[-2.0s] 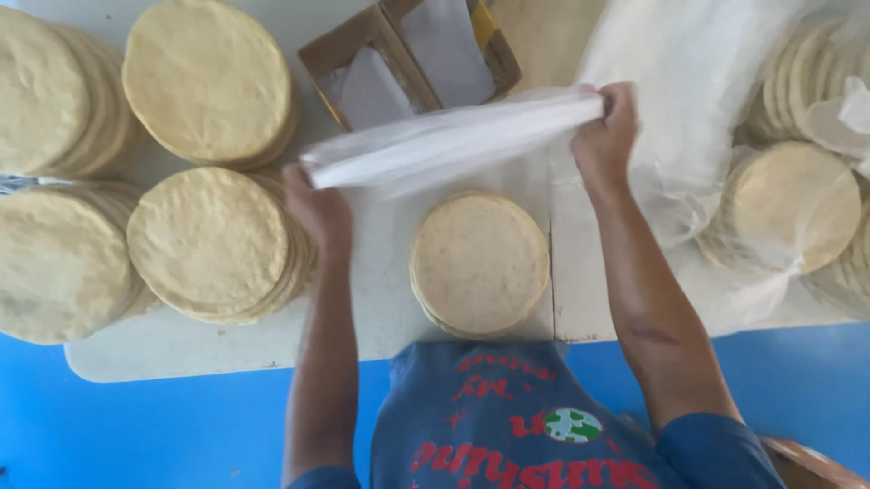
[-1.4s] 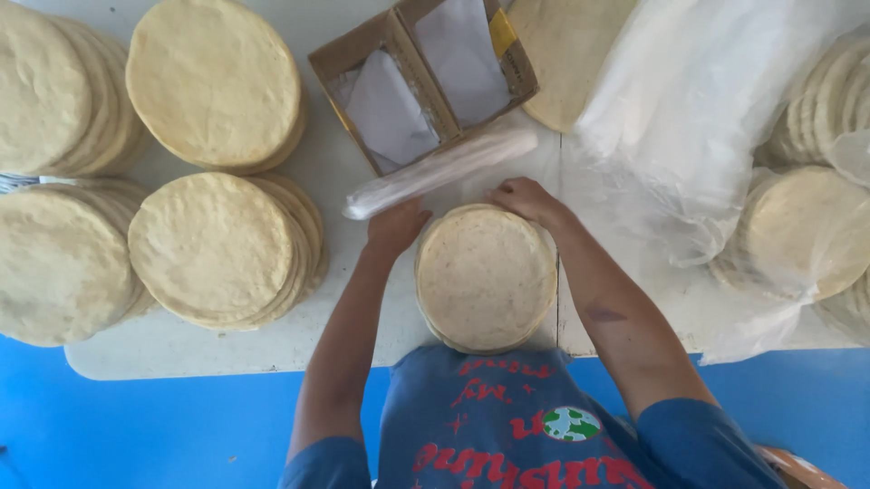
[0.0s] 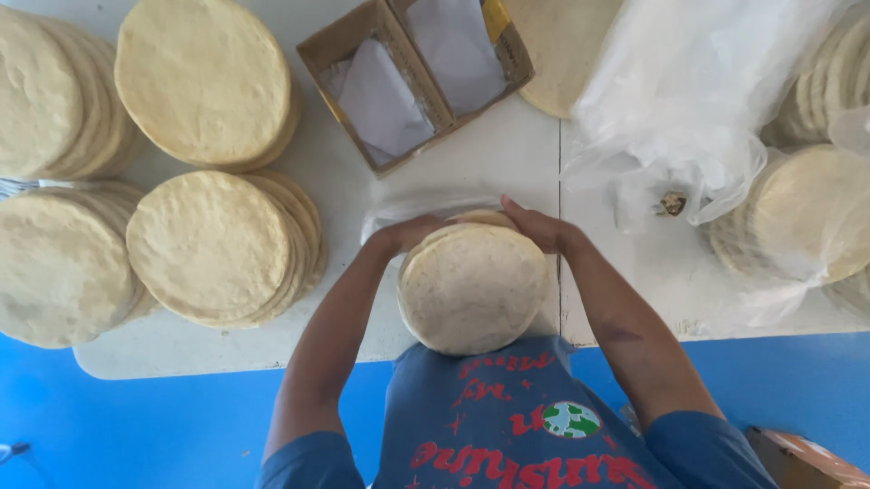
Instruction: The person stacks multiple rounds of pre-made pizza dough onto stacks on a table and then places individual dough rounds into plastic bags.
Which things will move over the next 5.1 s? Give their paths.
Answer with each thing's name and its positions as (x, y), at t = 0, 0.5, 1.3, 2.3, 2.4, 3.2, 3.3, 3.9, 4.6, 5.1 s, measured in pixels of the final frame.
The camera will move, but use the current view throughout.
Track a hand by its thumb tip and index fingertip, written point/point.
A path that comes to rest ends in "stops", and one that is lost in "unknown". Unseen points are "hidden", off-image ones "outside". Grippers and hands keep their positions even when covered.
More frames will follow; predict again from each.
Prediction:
stack of pizza dough rounds: (473, 287) (461, 274) (461, 274) (477, 253) (487, 216) (470, 245) (470, 245) (491, 286) (534, 271) (512, 271)
clear plastic bag: (438, 212) (467, 195) (451, 246) (478, 271) (500, 239) (466, 276) (470, 278) (484, 299) (481, 285) (482, 282)
left hand: (464, 221)/(460, 246) (406, 210)/(413, 202) (366, 256)/(364, 236) (445, 323)/(422, 287) (444, 307)/(430, 278) (380, 198)/(372, 189) (385, 196)/(385, 194) (452, 329)/(452, 324) (334, 331)/(341, 313) (457, 325)/(448, 287)
right hand: (503, 198)/(484, 226) (513, 212)/(506, 208) (526, 245)/(543, 250) (524, 311)/(519, 293) (573, 283)/(572, 270) (539, 204)/(533, 204) (546, 204)/(546, 203) (516, 383)/(509, 372) (539, 325)/(529, 320) (460, 314)/(455, 290)

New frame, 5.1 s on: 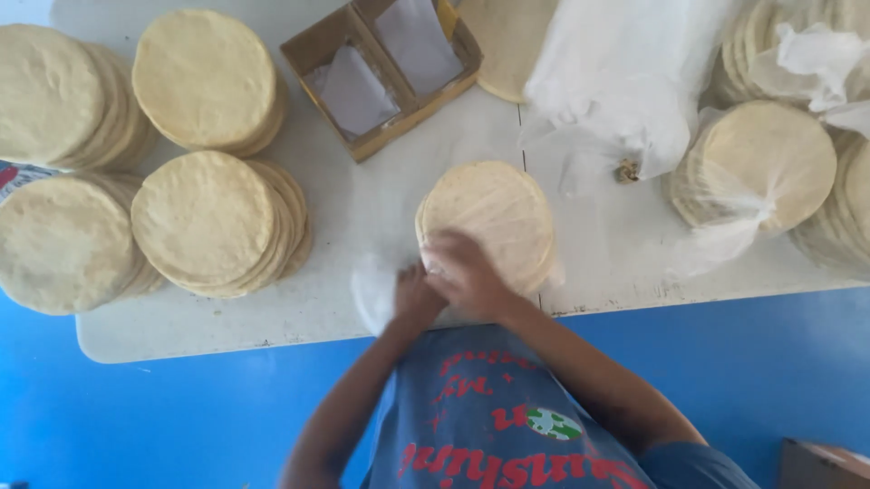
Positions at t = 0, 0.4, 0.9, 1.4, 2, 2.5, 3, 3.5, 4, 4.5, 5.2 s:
stack of pizza dough rounds: (487, 231) (473, 234) (457, 264) (458, 265) (507, 260) (505, 233) (509, 253) (516, 275) (523, 255) (516, 257) (507, 259)
clear plastic bag: (462, 251) (445, 261) (432, 287) (433, 280) (473, 281) (441, 234) (435, 253) (445, 245) (467, 238) (462, 230) (472, 253)
left hand: (444, 303)/(435, 266) (367, 323)/(382, 286) (435, 208)/(437, 212) (429, 204)/(429, 210) (457, 232)/(443, 224) (372, 227)/(351, 221) (455, 257)/(461, 246) (424, 220)/(425, 215) (482, 262)/(467, 230) (446, 217)/(446, 205) (475, 233)/(462, 208)
right hand: (437, 272)/(432, 248) (544, 248)/(548, 229) (530, 273)/(516, 269) (529, 254)/(499, 251) (547, 290)/(534, 285) (539, 276)/(592, 246) (492, 223)/(505, 187) (441, 263)/(442, 213) (422, 239)/(441, 223) (449, 268)/(442, 203) (427, 246)/(414, 227)

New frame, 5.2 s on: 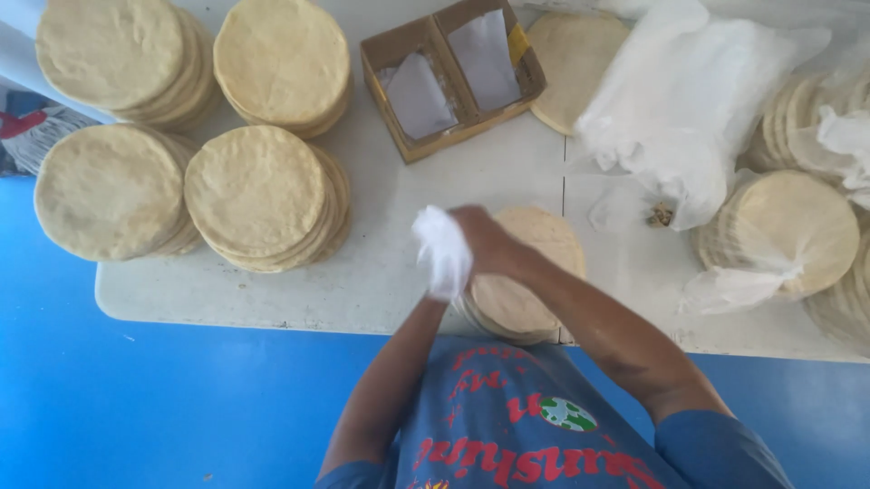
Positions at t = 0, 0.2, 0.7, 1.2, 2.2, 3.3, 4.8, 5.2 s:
stack of pizza dough rounds: (522, 273) (517, 280) (518, 280) (496, 291) (465, 263) stops
clear plastic bag: (487, 265) (502, 248) (493, 247) (482, 261) (448, 263) (447, 260) (446, 260) (439, 266)
left hand: (490, 248)/(481, 223) (481, 242)/(476, 225) (471, 260)/(452, 235) (433, 291)/(431, 270) (413, 249)/(414, 247) (392, 242)/(392, 236) (394, 273)/(391, 238) (372, 272)/(377, 273)
right hand: (447, 250)/(438, 230) (463, 203)/(467, 187) (442, 198)/(438, 181) (455, 198)/(450, 192) (411, 264)/(408, 255) (401, 237)/(405, 232) (392, 266)/(388, 250) (382, 281)/(379, 272)

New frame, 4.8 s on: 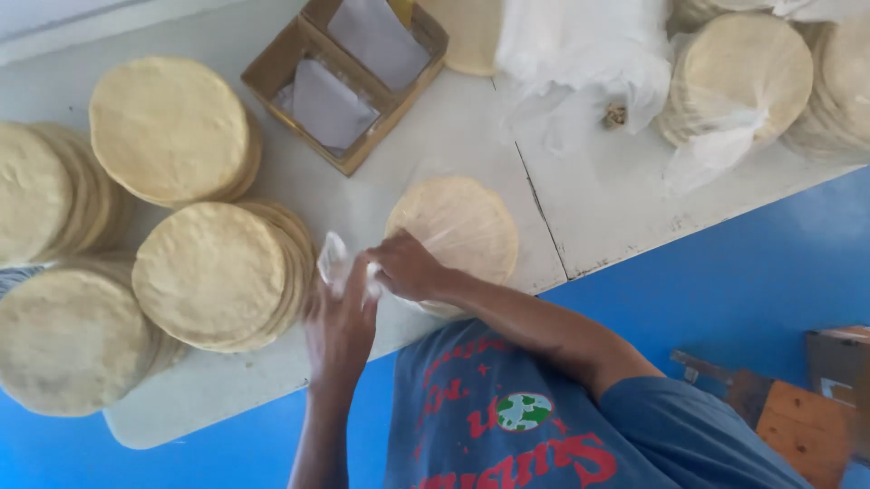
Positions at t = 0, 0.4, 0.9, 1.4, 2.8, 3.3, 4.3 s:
stack of pizza dough rounds: (451, 242) (451, 242) (445, 245) (610, 204) (730, 19) stops
clear plastic bag: (424, 251) (422, 260) (415, 252) (569, 214) (718, 52) stops
pizza dough round: (208, 273) (208, 273) (208, 273) (208, 273) (208, 273) (208, 273) (195, 261)
left hand: (375, 293)/(354, 263) (355, 300)/(361, 298) (268, 312)/(312, 294) (521, 241)/(548, 232) (318, 257)/(296, 256) (154, 337)/(182, 319) (159, 311)/(146, 313)
right hand: (378, 275)/(367, 261) (375, 294)/(367, 287) (411, 258)/(400, 246) (562, 245)/(551, 219) (601, 189)/(609, 181) (205, 184)/(225, 175) (332, 106)/(335, 110)

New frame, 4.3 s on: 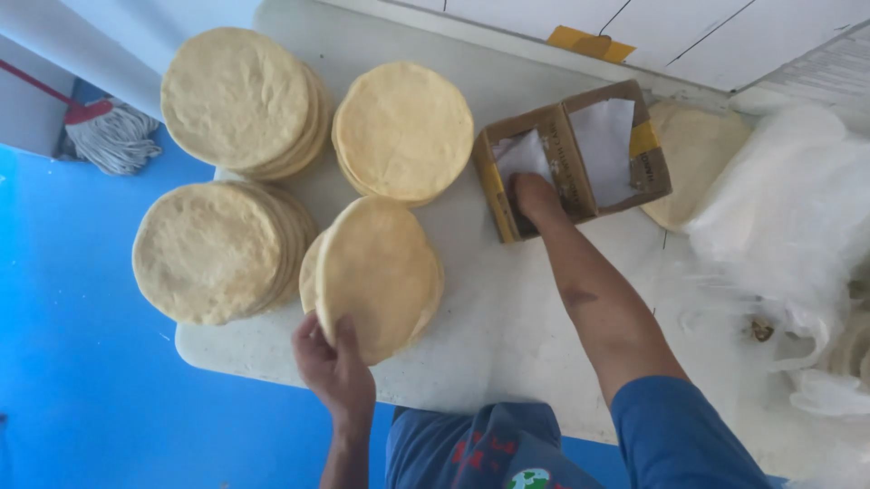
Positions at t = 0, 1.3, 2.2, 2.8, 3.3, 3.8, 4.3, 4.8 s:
pizza dough round: (377, 278) (533, 336) (533, 336) (533, 336) (533, 336) hidden hidden hidden
pizza dough round: hidden (369, 283) (369, 283) (377, 283) (519, 310) (529, 328) stops
white paper sheet: hidden (523, 151) (525, 182) (557, 295) (524, 332) hidden hidden hidden
white paper sheet: hidden hidden hidden hidden hidden hidden (509, 157) (529, 173)
left hand: (344, 321)/(326, 312) (362, 264)/(340, 215) (363, 262)/(341, 221) (357, 252)/(341, 223) (480, 338)/(498, 323) (501, 339)/(477, 307) (393, 272)/(376, 239) (358, 257)/(338, 221)
right hand: (515, 183)/(512, 186) (529, 162)/(522, 172) (536, 183)/(550, 192) (542, 315)/(547, 302) (517, 354)/(526, 321) (574, 343)/(588, 330) (499, 190)/(498, 190) (528, 186)/(550, 200)

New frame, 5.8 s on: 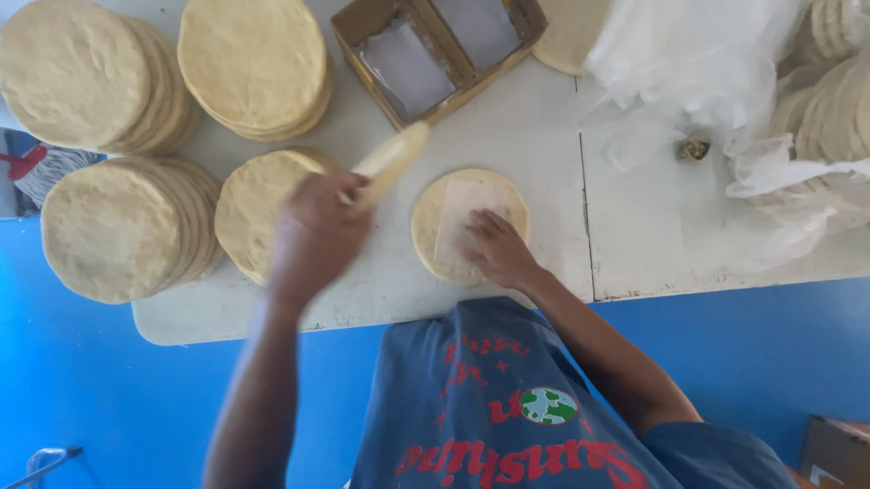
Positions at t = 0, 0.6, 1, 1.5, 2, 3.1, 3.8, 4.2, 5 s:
pizza dough round: (378, 171) (464, 222) (459, 220) (459, 220) (459, 220) (459, 220) hidden hidden hidden
pizza dough round: (277, 220) (277, 220) (277, 220) (277, 220) (276, 214) (424, 179) (464, 228) (435, 227) (416, 213)
white paper sheet: hidden (400, 62) (400, 62) (399, 45) (402, 53) (475, 203) hidden hidden hidden
white paper sheet: hidden hidden hidden hidden hidden (386, 75) (386, 75) (386, 75) (359, 65)
left hand: (365, 210)/(358, 188) (440, 238)/(401, 210) (318, 206)/(297, 178) (244, 188)/(208, 158) (251, 192)/(226, 169) (405, 181)/(384, 179) (467, 268)/(452, 229) (414, 235)/(373, 208) (241, 207)/(213, 188)
right hand: (467, 254)/(469, 227) (502, 219)/(529, 200) (375, 86)/(377, 68) (369, 65)/(375, 68) (392, 44)/(401, 50) (473, 230)/(468, 206) (536, 210)/(546, 196) (474, 176)/(488, 153) (398, 138)/(398, 137)

